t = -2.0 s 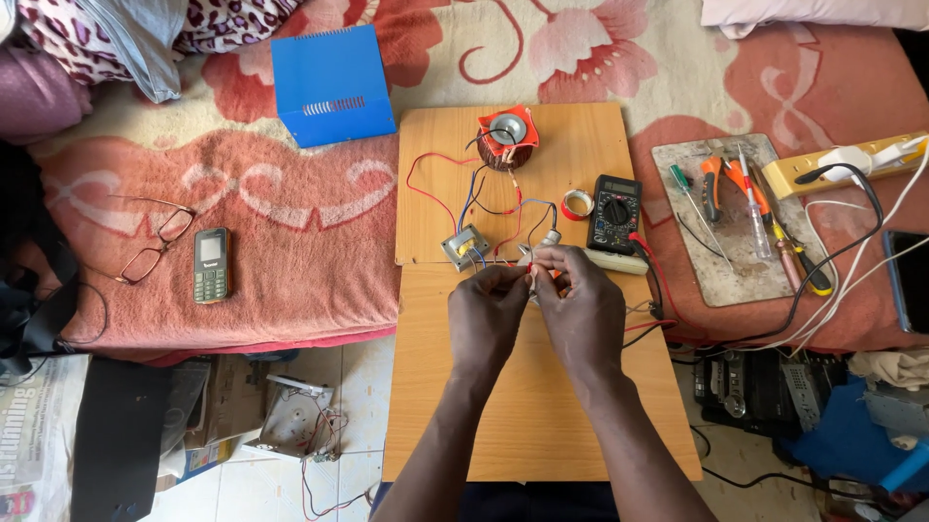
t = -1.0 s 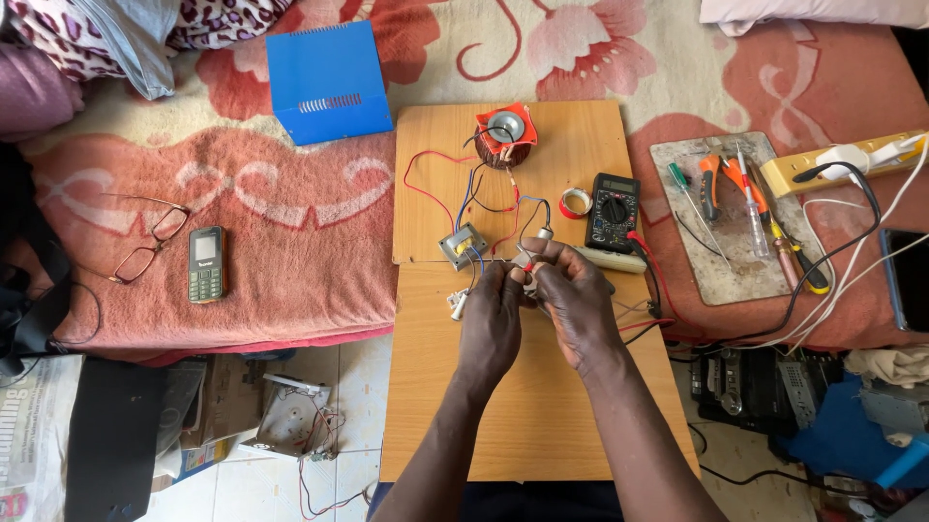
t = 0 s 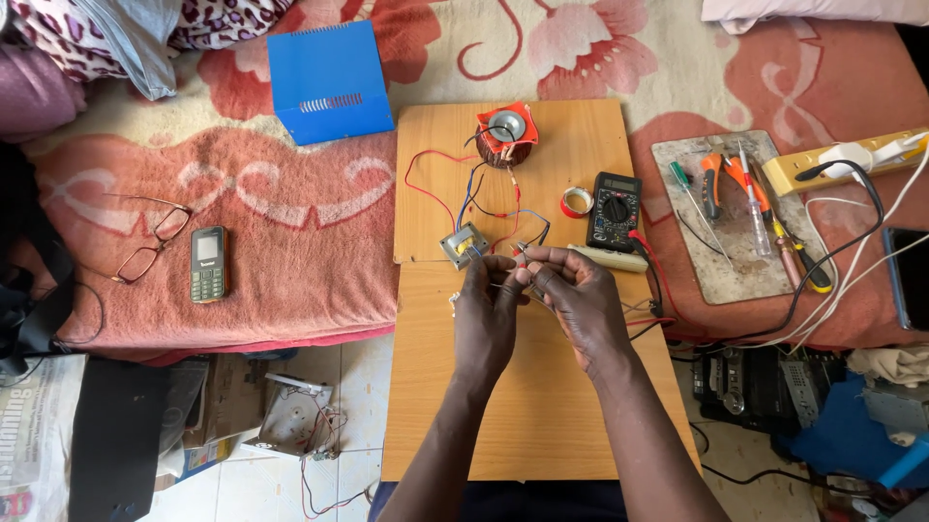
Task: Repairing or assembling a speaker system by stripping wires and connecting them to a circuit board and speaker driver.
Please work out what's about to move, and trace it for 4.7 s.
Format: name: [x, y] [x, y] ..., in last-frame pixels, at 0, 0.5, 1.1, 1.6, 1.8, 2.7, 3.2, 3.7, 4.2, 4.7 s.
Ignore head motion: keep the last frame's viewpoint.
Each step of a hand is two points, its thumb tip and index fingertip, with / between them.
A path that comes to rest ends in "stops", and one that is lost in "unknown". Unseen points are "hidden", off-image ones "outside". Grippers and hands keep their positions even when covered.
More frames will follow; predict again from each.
left hand: [524, 271]/[517, 268] [516, 272]/[514, 281] [512, 275]/[509, 271] [514, 276]/[514, 275] [519, 278]/[518, 277] [520, 262]/[511, 266] [505, 249]/[518, 257] [511, 255]/[515, 262] [518, 260]/[516, 264] [505, 256]/[510, 260]

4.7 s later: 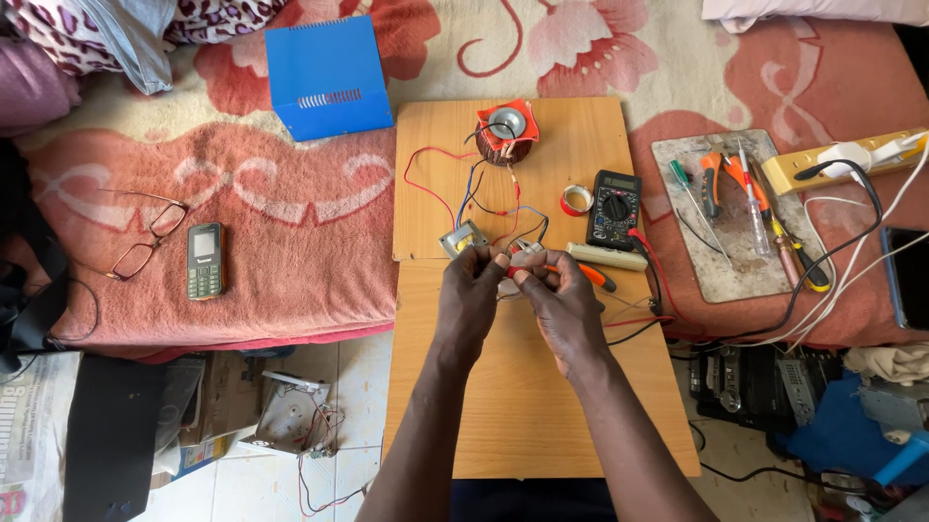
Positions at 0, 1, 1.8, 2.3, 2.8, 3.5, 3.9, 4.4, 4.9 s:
left hand: [506, 254]/[511, 258] [521, 283]/[516, 277] [521, 290]/[522, 276] [521, 277]/[520, 277] [528, 266]/[520, 272] [515, 262]/[517, 266] [512, 260]/[512, 262] [523, 261]/[522, 261] [504, 280]/[507, 276]

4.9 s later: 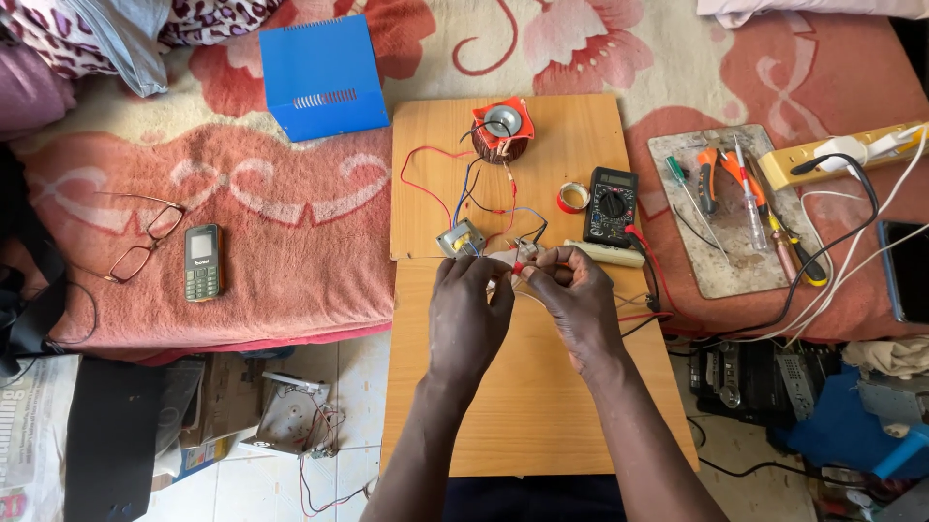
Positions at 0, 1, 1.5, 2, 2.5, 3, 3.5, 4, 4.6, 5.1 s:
piece of red tape: [518, 268] [516, 276] [522, 283] [514, 285] [530, 275] [519, 267] [538, 279] [546, 275] [507, 341] [518, 305]
thin white wire: [528, 296] hidden hidden hidden [523, 293] [528, 314] [513, 286] [520, 315] [540, 293] [529, 275]
left hand: [502, 277]/[505, 273] [510, 282]/[506, 289] [512, 289]/[516, 292] [502, 286]/[506, 290] [521, 297]/[513, 288] [534, 314]/[536, 302] [486, 299]/[466, 280] [492, 294]/[491, 292] [467, 290]/[466, 300] [469, 287]/[467, 295]
right hand: [519, 269]/[535, 259] [523, 278]/[540, 275] [521, 284]/[541, 279] [529, 286]/[532, 281] [546, 279]/[544, 270] [536, 271]/[538, 259] [551, 282]/[548, 269] [562, 282]/[563, 266] [527, 342]/[518, 338] [531, 307]/[526, 303]

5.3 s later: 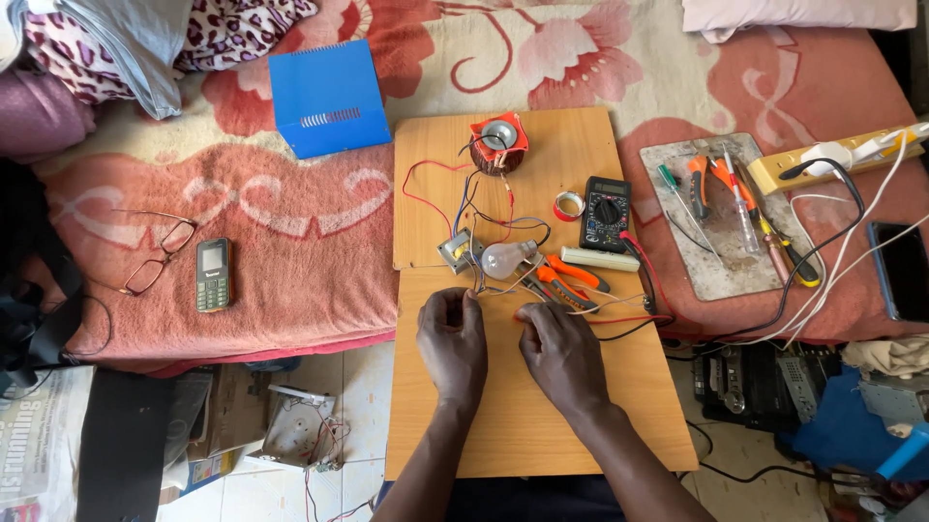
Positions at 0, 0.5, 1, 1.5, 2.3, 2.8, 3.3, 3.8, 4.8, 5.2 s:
thin white wire: [525, 280] [524, 277] [525, 291] [534, 296] [538, 305] [538, 305] [528, 308] [528, 294] [568, 309] [566, 317]
left hand: [467, 292]/[467, 300] [467, 290]/[468, 299] [486, 233]/[482, 227] [507, 263]/[520, 244] [532, 235]/[534, 247] [531, 235]/[534, 240] [531, 235]/[533, 235] [528, 232]/[527, 234] [475, 231]/[490, 233] [496, 266]/[509, 264]
right hand: [528, 321]/[520, 314] [548, 325]/[535, 315] [547, 322]/[536, 311] [550, 248]/[540, 230] [540, 255]/[544, 248] [528, 253]/[536, 252] [535, 242]/[526, 250] [531, 247]/[532, 247] [567, 235]/[568, 229] [546, 223]/[552, 198]

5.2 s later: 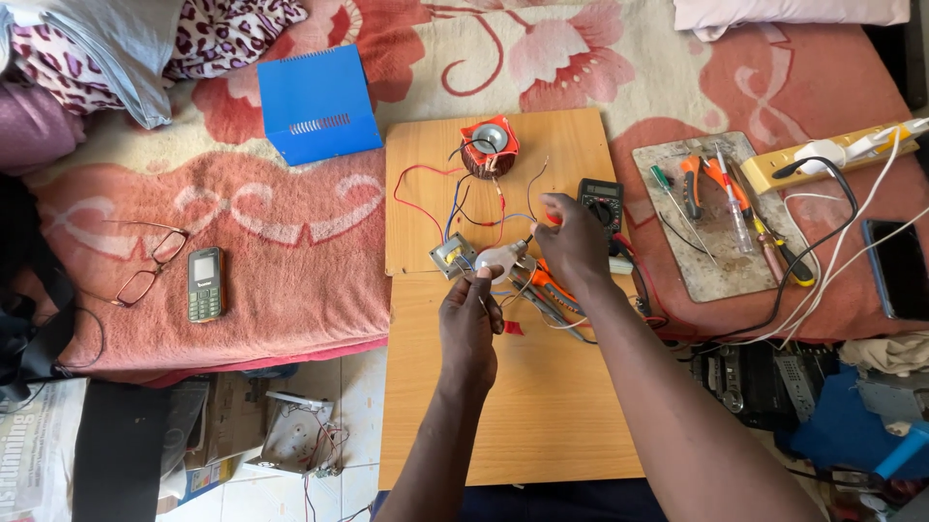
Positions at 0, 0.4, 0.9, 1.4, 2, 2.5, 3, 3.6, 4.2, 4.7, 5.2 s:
light bulb with lead wires: [496, 261] [497, 258] [506, 241] [535, 260] [569, 282] [571, 289] [569, 293] [567, 303] [570, 302] [562, 307] [562, 307]
thin white wire: [552, 325] [547, 323] [546, 307] [546, 307] [546, 307] [546, 307] [546, 307] [546, 307] [546, 307] [546, 307] hidden
white plastic connector: hidden hidden hidden hidden [463, 307] [463, 307] [463, 307] [451, 314] [442, 319] [412, 310] [410, 311]
left hand: [486, 271]/[499, 269] [483, 260]/[498, 263] [500, 239]/[499, 240] [525, 244]/[530, 231] [500, 224]/[504, 211] [513, 233]/[513, 235] [514, 211]/[530, 199] [532, 223]/[492, 229] [505, 228]/[497, 215] [496, 236]/[489, 227] [489, 241]/[494, 236]
right hand: [538, 226]/[543, 201] [567, 201]/[562, 201] [579, 201]/[572, 205] [571, 183]/[555, 194] [544, 216]/[541, 213] [553, 225]/[549, 218] [555, 230]/[550, 225] [532, 244]/[534, 246] [544, 249]/[543, 242] [566, 214]/[559, 209] [503, 230]/[496, 218]

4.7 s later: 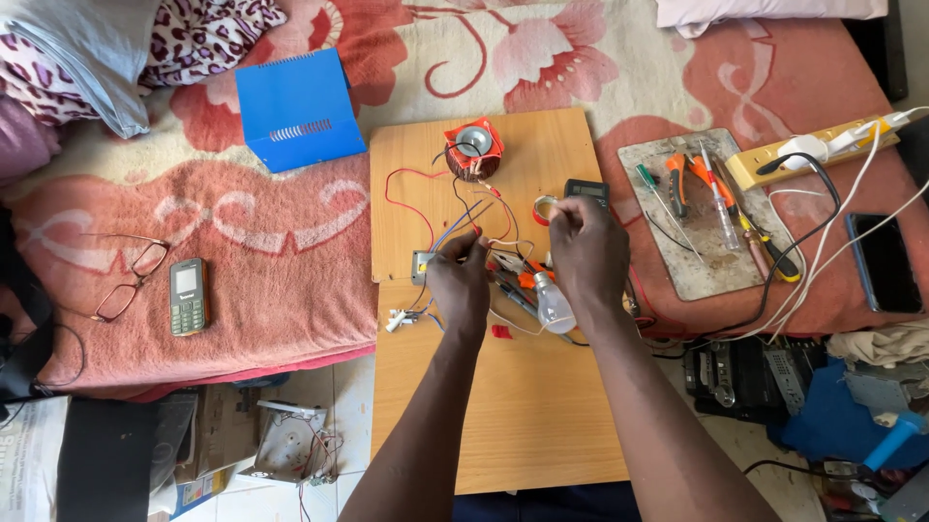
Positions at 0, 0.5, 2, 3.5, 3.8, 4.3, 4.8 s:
right hand: [552, 218]/[545, 213] [490, 235]/[482, 223] [498, 240]/[491, 229] [494, 242]/[493, 236] [493, 241]/[494, 237] [494, 241]/[494, 237] [510, 236]/[494, 230]

